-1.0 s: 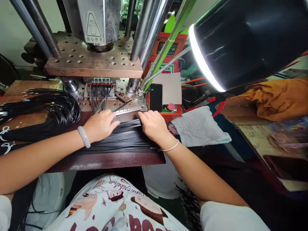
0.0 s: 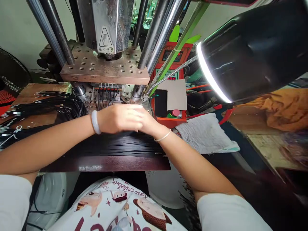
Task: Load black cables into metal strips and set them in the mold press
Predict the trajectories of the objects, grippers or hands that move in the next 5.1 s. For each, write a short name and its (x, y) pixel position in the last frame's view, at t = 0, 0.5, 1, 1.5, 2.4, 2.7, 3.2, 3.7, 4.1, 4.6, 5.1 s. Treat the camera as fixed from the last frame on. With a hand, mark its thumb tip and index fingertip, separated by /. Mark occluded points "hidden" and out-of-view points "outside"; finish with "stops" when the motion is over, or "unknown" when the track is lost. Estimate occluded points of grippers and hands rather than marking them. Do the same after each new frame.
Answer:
slotted silver metal strip: (123, 125) (117, 131) (126, 131) (125, 128) (123, 128) (125, 128) (125, 128) (126, 130) (125, 131) stops
small bunch of black cables: (121, 117) (109, 113) (127, 130) (125, 134) (120, 139) (122, 138) (121, 138) (123, 142) (121, 144) (124, 146) (120, 144)
left hand: (136, 127)/(138, 128) (125, 110)/(126, 111) (118, 122)/(123, 126) (119, 124)/(128, 126) (119, 122)/(123, 125) (116, 122)/(122, 125) (118, 123)/(123, 126) (118, 125)/(124, 129) (118, 128)/(123, 131) (114, 132)/(118, 134) (112, 125)/(116, 127)

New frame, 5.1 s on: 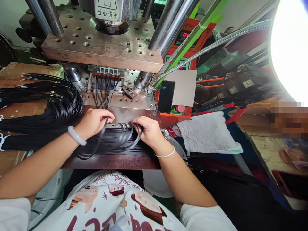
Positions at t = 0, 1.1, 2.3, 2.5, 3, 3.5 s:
metal mold insert bar: (108, 75) (108, 75) (108, 75) (108, 75) (108, 75) (114, 82)
small bunch of black cables: (104, 98) (104, 98) (104, 98) (104, 98) (104, 98) (110, 108)
left hand: (110, 119)/(114, 121) (113, 128)/(117, 125) (31, 42)/(17, 39) (32, 42)/(23, 42) (72, 93)/(72, 96) (98, 84)/(96, 83)
right hand: (135, 124)/(131, 127) (142, 121)/(140, 123) (154, 114)/(159, 112) (152, 113)/(158, 111) (133, 102)/(129, 100) (125, 76)/(125, 84)

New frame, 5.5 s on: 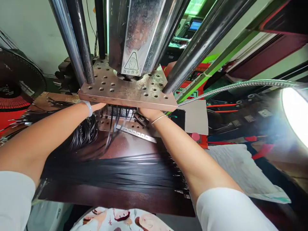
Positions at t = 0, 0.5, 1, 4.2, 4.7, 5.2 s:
small bunch of black cables: (114, 128) (115, 137) (117, 134) stops
left hand: (106, 86)/(109, 88) (107, 113)/(115, 103) (65, 214)/(68, 208) unknown
right hand: (138, 100)/(135, 98) (132, 115)/(129, 106) (164, 209)/(164, 204) unknown

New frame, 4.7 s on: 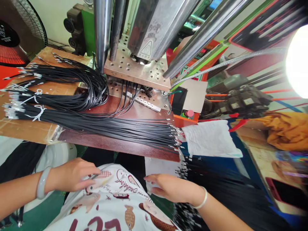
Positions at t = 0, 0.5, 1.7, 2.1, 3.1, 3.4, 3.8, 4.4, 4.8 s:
slotted silver metal strip: (144, 103) (141, 99) (150, 104) (138, 119) (152, 121) (152, 120) (153, 120) (150, 120) (154, 121)
small bunch of black cables: hidden hidden hidden (127, 106) (142, 130) (141, 137) (142, 136) (139, 137) (138, 135)
left hand: (93, 178)/(100, 173) (137, 121)/(134, 117) (161, 108)/(164, 107) (150, 99)/(148, 100) (144, 113)/(149, 118) (151, 120)/(148, 124) (144, 116)/(144, 119) (143, 117)/(144, 120) (142, 118)/(140, 120)
right hand: (153, 189)/(145, 179) (156, 108)/(155, 106) (158, 109)/(151, 104) (147, 119)/(144, 114) (155, 120)/(150, 121) (155, 121)/(148, 122) (162, 120)/(161, 119) (159, 122)/(153, 124) (174, 128)/(171, 128)

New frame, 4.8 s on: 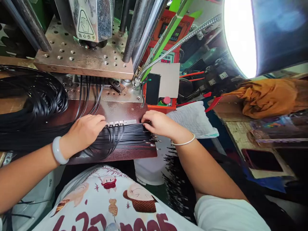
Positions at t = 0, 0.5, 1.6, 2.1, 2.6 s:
slotted silver metal strip: (119, 123) (115, 123) (108, 123) stops
metal mold insert bar: hidden (92, 67) (92, 67) (92, 67) (97, 73)
small bunch of black cables: (90, 98) (90, 98) (90, 98) (90, 98) (96, 106)
left hand: (103, 124)/(105, 125) (97, 121)/(103, 124) (68, 98)/(67, 94) (70, 100)/(77, 93) (83, 76)/(82, 76)
right hand: (146, 123)/(144, 125) (138, 120)/(136, 122) (131, 118)/(129, 122) (130, 115)/(125, 113) (107, 70)/(108, 74)

